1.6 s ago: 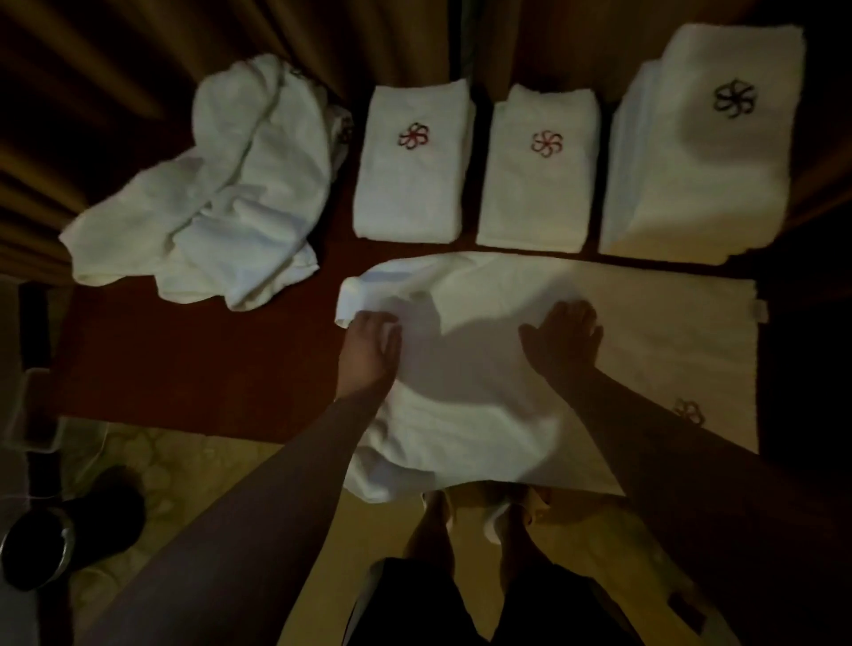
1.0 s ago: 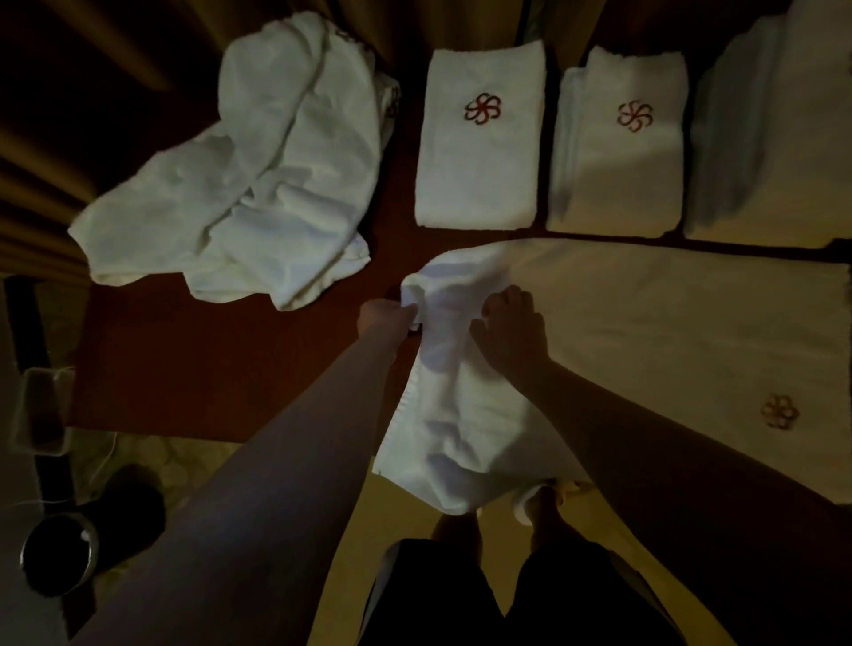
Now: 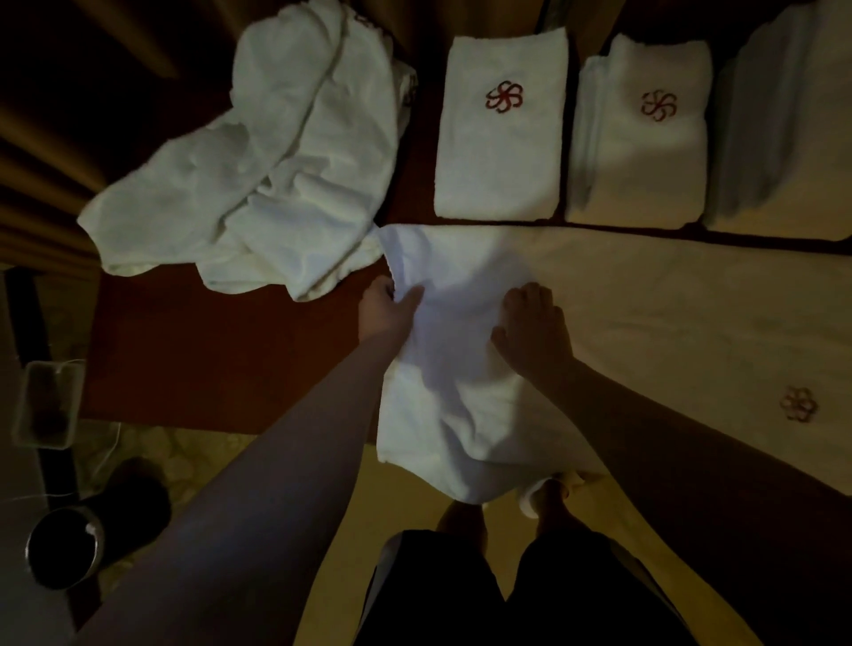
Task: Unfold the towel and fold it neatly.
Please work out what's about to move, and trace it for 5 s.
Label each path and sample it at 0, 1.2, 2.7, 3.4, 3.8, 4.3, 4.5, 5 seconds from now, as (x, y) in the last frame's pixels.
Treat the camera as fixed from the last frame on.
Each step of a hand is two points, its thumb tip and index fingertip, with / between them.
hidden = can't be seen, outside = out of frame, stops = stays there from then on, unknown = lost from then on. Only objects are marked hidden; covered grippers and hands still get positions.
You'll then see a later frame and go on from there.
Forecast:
white towel with red flower emblem: (602, 353) (602, 358) (621, 386) (660, 401) (657, 384) (646, 344) (626, 329) (633, 325)
left hand: (420, 287)/(398, 293) (497, 438)/(500, 411) (488, 485)/(501, 470) (558, 469)/(538, 457) (570, 417)/(572, 409) (579, 332)/(566, 336) (568, 327)/(553, 328) (646, 334)/(628, 322)
right hand: (503, 332)/(515, 311) (660, 447)/(670, 428) (708, 516)/(709, 498) outside/(844, 523) outside outside (827, 369)/(835, 366) (839, 380)/outside

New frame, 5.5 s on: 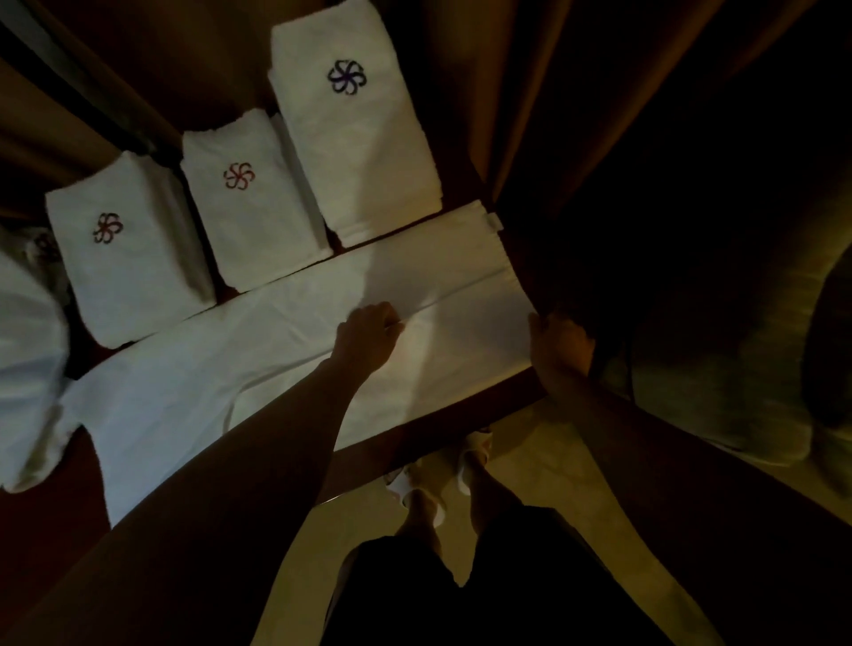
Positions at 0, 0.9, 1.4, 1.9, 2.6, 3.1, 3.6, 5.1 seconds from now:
white towel with red flower emblem: (333, 353) (326, 365) (312, 367) (282, 389) (252, 399) (261, 396) (269, 404) (257, 387)
left hand: (402, 322)/(393, 325) (313, 389)/(304, 373) (210, 525)/(204, 497) (138, 550)/(133, 517) (101, 506)/(110, 515) (97, 490)/(94, 485) (125, 515)/(104, 518) (77, 397)/(75, 395)
right hand: (536, 312)/(553, 317) (466, 324)/(478, 312) (285, 409)/(298, 398) (170, 476)/(186, 442) (170, 487)/(191, 461) (202, 508)/(201, 492) (190, 520)/(207, 502) (197, 343)/(216, 322)

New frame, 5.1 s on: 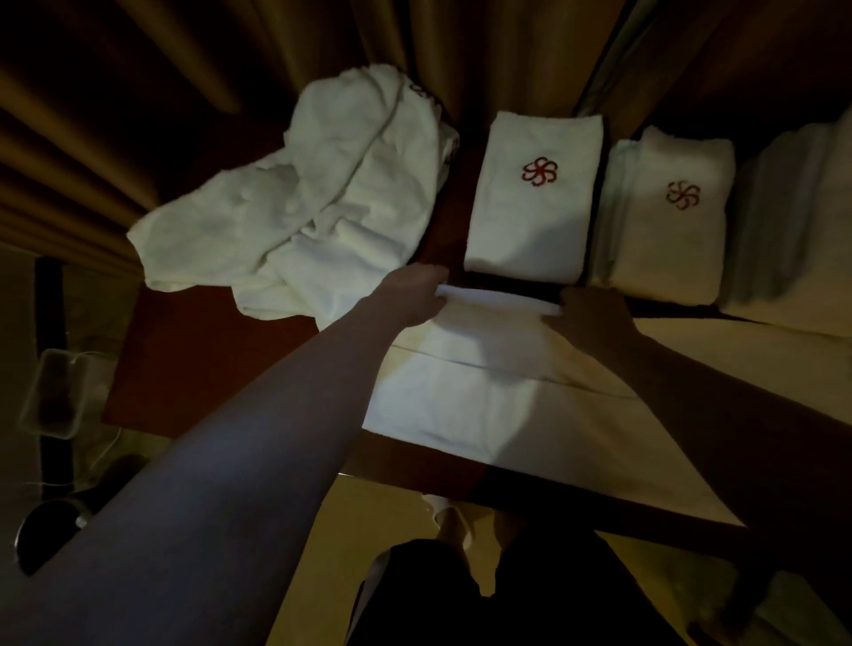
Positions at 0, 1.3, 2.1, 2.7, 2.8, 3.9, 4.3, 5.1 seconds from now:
white towel with red flower emblem: (599, 393) (588, 436) (632, 429) (621, 425) (620, 425) (624, 451) (627, 460) (638, 458)
left hand: (436, 297)/(435, 295) (513, 444)/(524, 399) (652, 492)/(662, 444) (646, 428)/(650, 399) (649, 425)/(651, 398) (631, 504)/(629, 479) (688, 519)/(696, 487) (577, 492)/(559, 451)
right hand: (546, 313)/(569, 305) (594, 458)/(606, 419) (735, 446)/(756, 416) (780, 445)/(780, 413) (785, 443)/(786, 411) (784, 545)/(786, 531) (851, 547)/outside (681, 492)/(697, 476)

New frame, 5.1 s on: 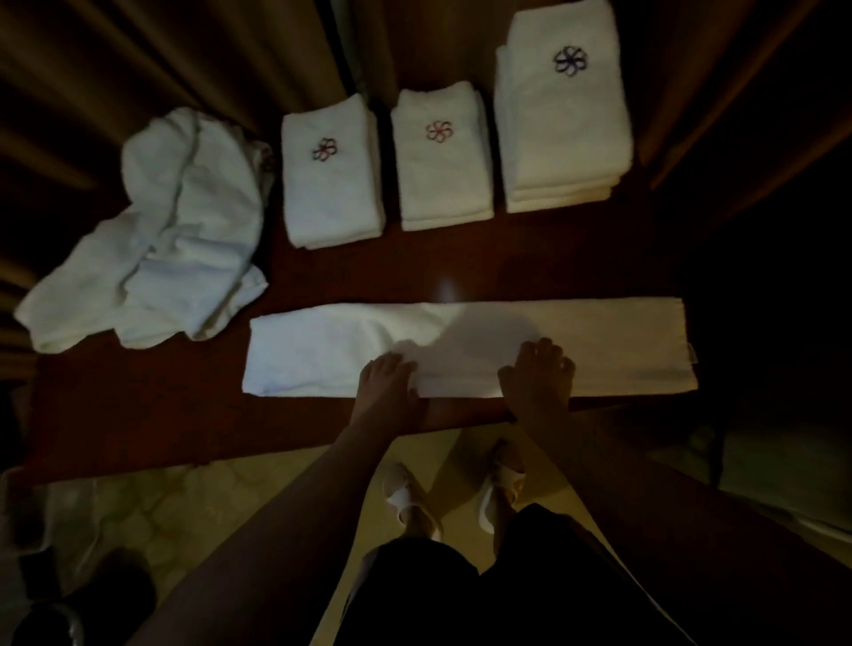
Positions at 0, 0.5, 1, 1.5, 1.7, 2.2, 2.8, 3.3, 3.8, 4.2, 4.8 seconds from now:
white towel with red flower emblem: (469, 349) (451, 351) (441, 352) (428, 359) (426, 358) (421, 357) (355, 367) (410, 364) (483, 351) (496, 350) (440, 336)
left hand: (416, 389)/(410, 367) (284, 378)/(274, 371) (249, 368)/(249, 373) (239, 379)/(235, 379) (244, 377)/(229, 369) (252, 374)/(247, 379) (245, 361)/(240, 325) (296, 365)/(307, 356) (363, 351)/(348, 352) (367, 359)/(353, 352) (313, 331)/(304, 329)
right hand: (511, 364)/(527, 349) (386, 394)/(376, 371) (392, 377)/(383, 366) (360, 391)/(369, 389) (354, 390)/(363, 387) (310, 366)/(337, 344) (241, 326)/(250, 343) (347, 323)/(368, 327) (445, 328)/(461, 332) (476, 340)/(505, 328) (419, 340)/(437, 324)

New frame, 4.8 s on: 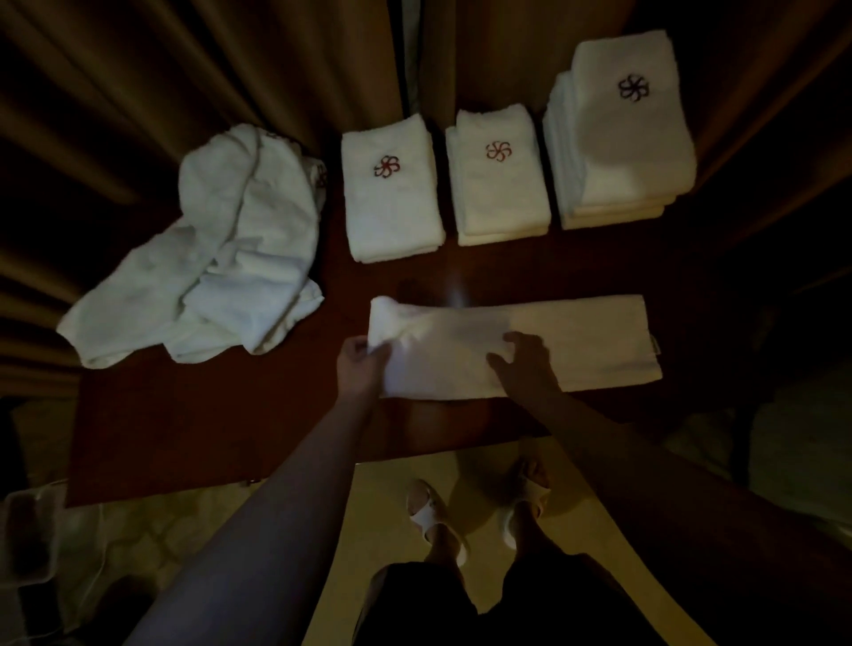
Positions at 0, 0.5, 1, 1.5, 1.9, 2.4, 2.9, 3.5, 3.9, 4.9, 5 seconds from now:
white towel with red flower emblem: (513, 348) (486, 353) (533, 337) (543, 342) (545, 340) (527, 288) (438, 279) (412, 283) (465, 218) (495, 161) (494, 159)
left hand: (387, 343)/(374, 342) (400, 309)/(423, 320) (467, 349)/(472, 361) (526, 326)/(475, 334) (524, 322)/(502, 312) (523, 318)/(524, 275) (359, 266)/(367, 274) (338, 203)/(363, 219) (413, 136)/(431, 153) (477, 157)/(459, 130) (486, 165)/(479, 141)
right hand: (491, 352)/(505, 336) (422, 308)/(433, 316) (566, 308)/(576, 306) (597, 326)/(611, 319) (609, 317)/(626, 305) (564, 231)/(532, 255) (447, 258)/(440, 248) (418, 223)/(419, 239) (487, 136)/(490, 161) (517, 143)/(539, 102) (509, 147)/(517, 118)

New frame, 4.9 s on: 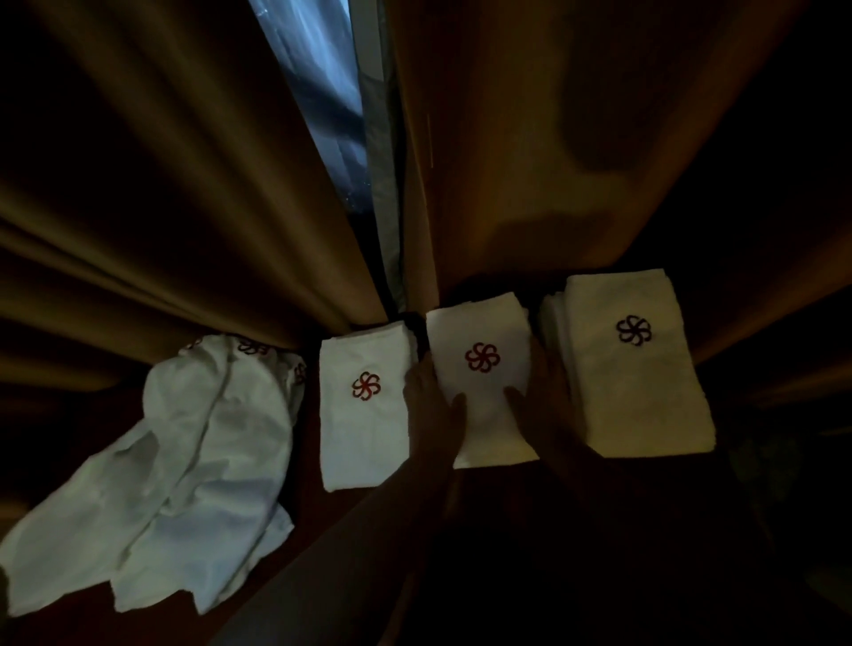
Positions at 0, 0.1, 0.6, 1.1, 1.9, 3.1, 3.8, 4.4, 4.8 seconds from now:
white towel with red flower emblem: (485, 380) (483, 379) (501, 371) stops
white towel with embroidered flower: (213, 495) (213, 495) (213, 495) (213, 495) (174, 486) (13, 549) (15, 570) outside outside
left hand: (463, 394)/(443, 358) (473, 403)/(465, 370) (436, 430)/(425, 401) (200, 524)/(199, 492) (122, 553)/(120, 527) outside outside outside outside
right hand: (506, 381)/(529, 337) (497, 392)/(505, 354) (461, 438)/(471, 410) (255, 510)/(264, 475) (129, 507)/(154, 465) outside outside outside outside

